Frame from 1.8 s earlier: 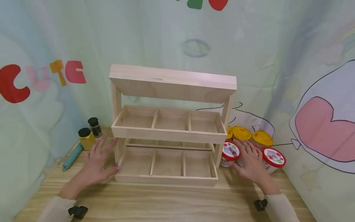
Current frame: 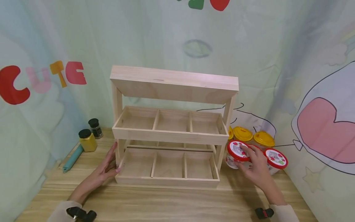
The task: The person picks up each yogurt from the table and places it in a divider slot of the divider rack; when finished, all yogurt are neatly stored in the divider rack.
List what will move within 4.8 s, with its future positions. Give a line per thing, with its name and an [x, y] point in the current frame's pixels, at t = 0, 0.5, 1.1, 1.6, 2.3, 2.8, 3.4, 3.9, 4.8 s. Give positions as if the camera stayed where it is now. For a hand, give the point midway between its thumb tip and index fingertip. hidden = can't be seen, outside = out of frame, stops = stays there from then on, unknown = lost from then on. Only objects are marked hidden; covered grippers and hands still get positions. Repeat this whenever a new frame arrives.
red-lidded yogurt cup: [237, 154] [241, 159] [227, 163] [212, 161] [190, 159] [178, 160] [162, 157] [152, 157] [139, 159]
right hand: [230, 155] [232, 160] [220, 164] [207, 162] [184, 161] [173, 160] [158, 158] [147, 157] [136, 158]

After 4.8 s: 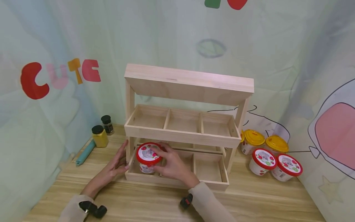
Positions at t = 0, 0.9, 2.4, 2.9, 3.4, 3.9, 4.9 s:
right hand: [145, 157] [145, 160] [185, 161] [199, 161] [209, 161] [215, 161] [234, 159]

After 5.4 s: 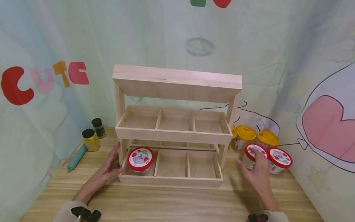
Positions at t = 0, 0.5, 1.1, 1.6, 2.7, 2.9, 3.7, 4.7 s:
red-lidded yogurt cup: [255, 156] [255, 156] [254, 155] [254, 156] [255, 154] [254, 155] [248, 160] [229, 165]
right hand: [236, 154] [241, 153] [240, 153] [241, 154] [243, 153] [242, 154] [237, 160] [220, 166]

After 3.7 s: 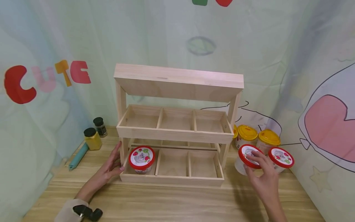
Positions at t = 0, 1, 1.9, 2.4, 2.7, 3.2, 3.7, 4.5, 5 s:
red-lidded yogurt cup: [250, 160] [231, 164] [215, 160] [204, 157] [197, 156] [186, 156] [176, 157] [174, 161] [175, 161]
right hand: [238, 160] [222, 165] [207, 164] [196, 162] [190, 161] [179, 161] [170, 163] [167, 170] [169, 166]

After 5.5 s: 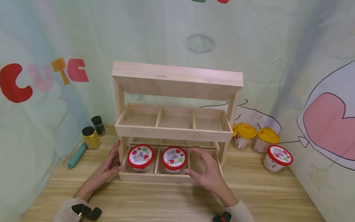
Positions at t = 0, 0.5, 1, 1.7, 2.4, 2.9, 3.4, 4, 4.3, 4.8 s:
right hand: [181, 159] [196, 159] [208, 159] [228, 154] [244, 151] [252, 150] [258, 151] [264, 152] [267, 152] [266, 154]

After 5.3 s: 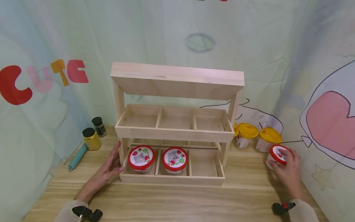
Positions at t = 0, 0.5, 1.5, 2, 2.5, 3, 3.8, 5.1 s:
red-lidded yogurt cup: [280, 158] [280, 159] [274, 155] [267, 156] [255, 158] [245, 159] [227, 161] [206, 160]
right hand: [268, 155] [268, 155] [261, 151] [254, 153] [242, 156] [233, 159] [215, 162] [195, 162]

